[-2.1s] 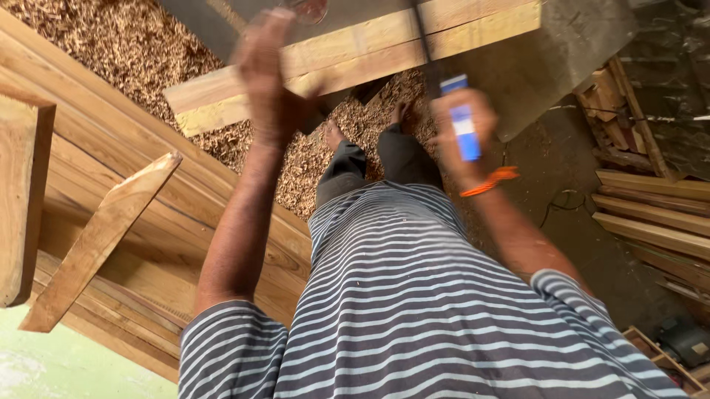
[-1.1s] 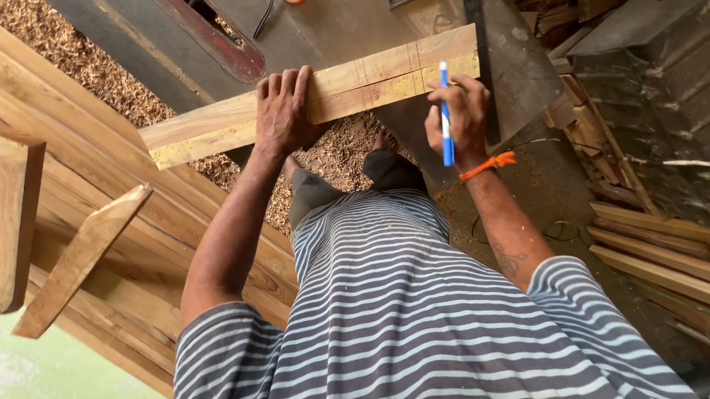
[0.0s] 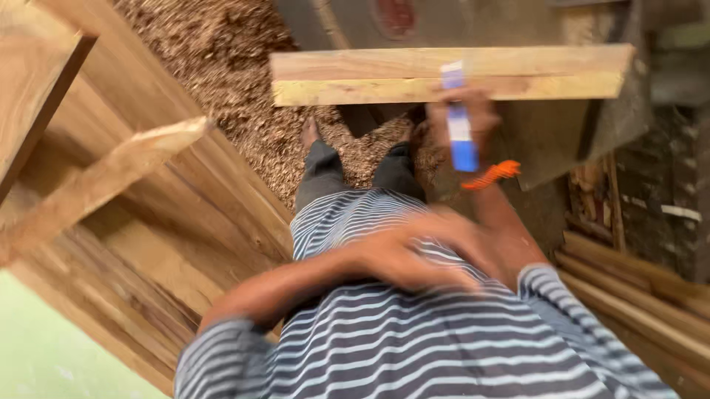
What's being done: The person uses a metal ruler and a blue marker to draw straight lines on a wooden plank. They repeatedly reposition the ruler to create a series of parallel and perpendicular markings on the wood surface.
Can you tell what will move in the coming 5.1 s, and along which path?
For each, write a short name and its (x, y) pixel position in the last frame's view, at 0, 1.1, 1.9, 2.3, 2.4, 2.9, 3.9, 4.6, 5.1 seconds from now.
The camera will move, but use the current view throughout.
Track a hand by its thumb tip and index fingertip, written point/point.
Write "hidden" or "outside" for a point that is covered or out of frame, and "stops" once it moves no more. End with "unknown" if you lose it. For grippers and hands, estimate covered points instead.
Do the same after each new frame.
blue and white marker: (458, 117) outside (427, 62) (433, 60) (431, 60) (432, 60) (396, 68) (407, 65) (403, 65)
pair of marked wooden planks: (449, 74) (444, 58) stops
left hand: (448, 297)/(467, 283) (493, 171)/(517, 104) (310, 48)/(302, 52) (312, 46)/(303, 49) stops
right hand: (444, 104)/(442, 96) (460, 5)/outside (399, 32)/(401, 32) (399, 31)/(404, 29) (398, 32)/(404, 30) (400, 31)/(406, 30) (366, 58)/(367, 50) (377, 53)/(377, 49) (372, 56)/(372, 51)

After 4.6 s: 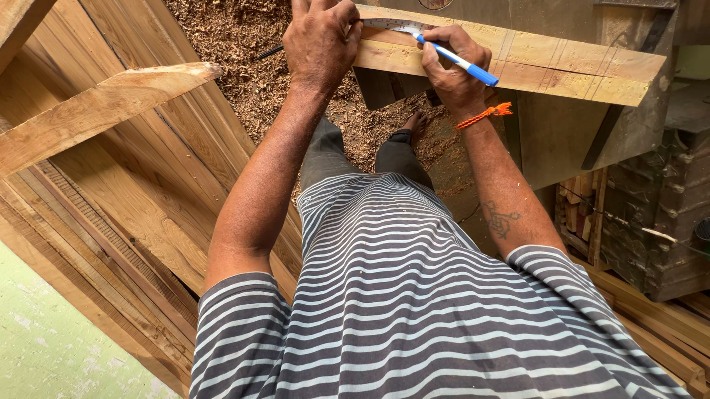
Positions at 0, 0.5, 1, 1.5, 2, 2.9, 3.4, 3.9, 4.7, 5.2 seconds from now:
black metal try square ruler: (610, 117) (610, 117) (610, 117) (610, 117) (610, 117) (610, 117) (610, 117) (610, 117) (598, 120) (658, 122)
blue and white marker: (456, 60) (451, 59) (452, 61) (446, 60) (442, 57) (450, 57) (447, 55) (625, 155) (582, 141) (618, 152)
pair of marked wooden planks: (485, 55) (485, 55) (485, 55) (485, 55) (485, 55) (485, 55) (485, 55) (485, 55) (443, 53) (459, 60)
white and orange tape measure: (345, 25) (344, 26) (342, 27) (341, 30) (340, 30) (341, 30) (341, 30) outside outside outside
left hand: (359, 21)/(346, 21) (359, 21)/(346, 20) (358, 22)/(346, 19) (358, 22)/(347, 21) (359, 22)/(347, 19) (359, 22)/(347, 19) (360, 21)/(348, 18) outside (442, 100)/(467, 11) (457, 94)/(480, 14)
right hand: (426, 41)/(427, 36) (421, 43)/(421, 38) (421, 44)/(421, 39) (415, 45)/(415, 37) (411, 45)/(411, 37) (416, 41)/(415, 36) (414, 41)/(414, 34) (625, 126)/(627, 124) (562, 130)/(588, 130) (598, 149)/(611, 147)

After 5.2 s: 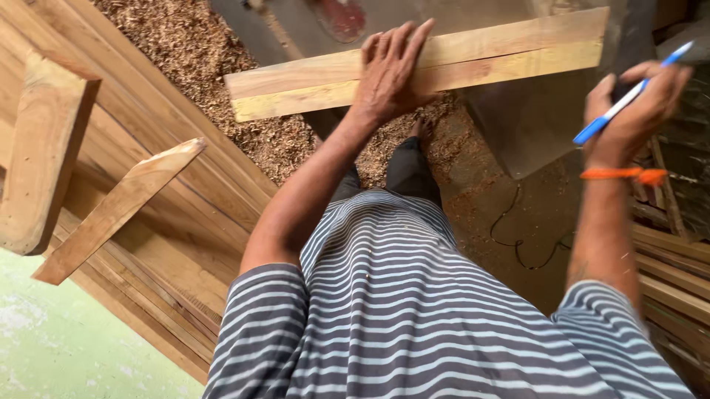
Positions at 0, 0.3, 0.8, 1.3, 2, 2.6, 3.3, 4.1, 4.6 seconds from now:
black metal try square ruler: (632, 55) (391, 81) (329, 105) (324, 101) (319, 102) (315, 101) (316, 101) (513, 76) (682, 150)
blue and white marker: (632, 94) (423, 158) (399, 124) (370, 56) (327, 33) (359, 56) (354, 37) (496, 191) (599, 234)
pair of marked wooden planks: (419, 65) (415, 54) (415, 54) (415, 54) (415, 54) (415, 54) (415, 54) (402, 64) (367, 55)
right hand: (609, 98)/(621, 92) (406, 141)/(418, 143) (381, 103)/(380, 96) (346, 49)/(340, 41) (336, 34)/(335, 36) (336, 49)/(330, 39) (341, 58)/(346, 63) (471, 163)/(467, 166) (587, 201)/(575, 203)

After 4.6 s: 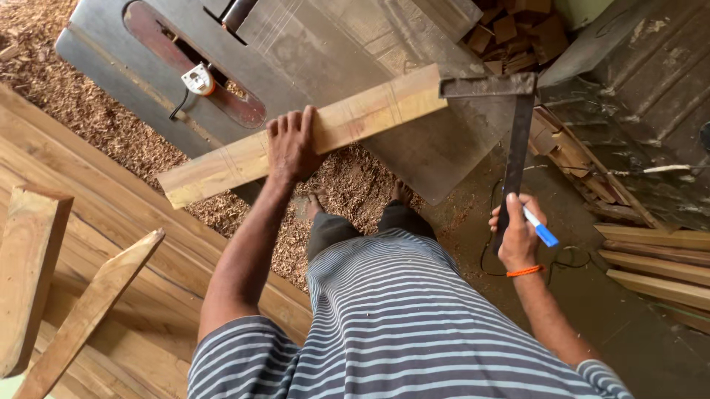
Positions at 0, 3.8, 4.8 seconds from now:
black metal try square ruler: (520, 133) (428, 150) hidden
blue and white marker: (536, 223) (470, 145) (470, 116)
pair of marked wooden planks: (308, 135) (337, 152) hidden
left hand: (321, 151)/(310, 109) (386, 112)/(374, 98) unknown
right hand: (512, 197)/(507, 202) (455, 145)/(451, 146) (451, 117)/(447, 114)

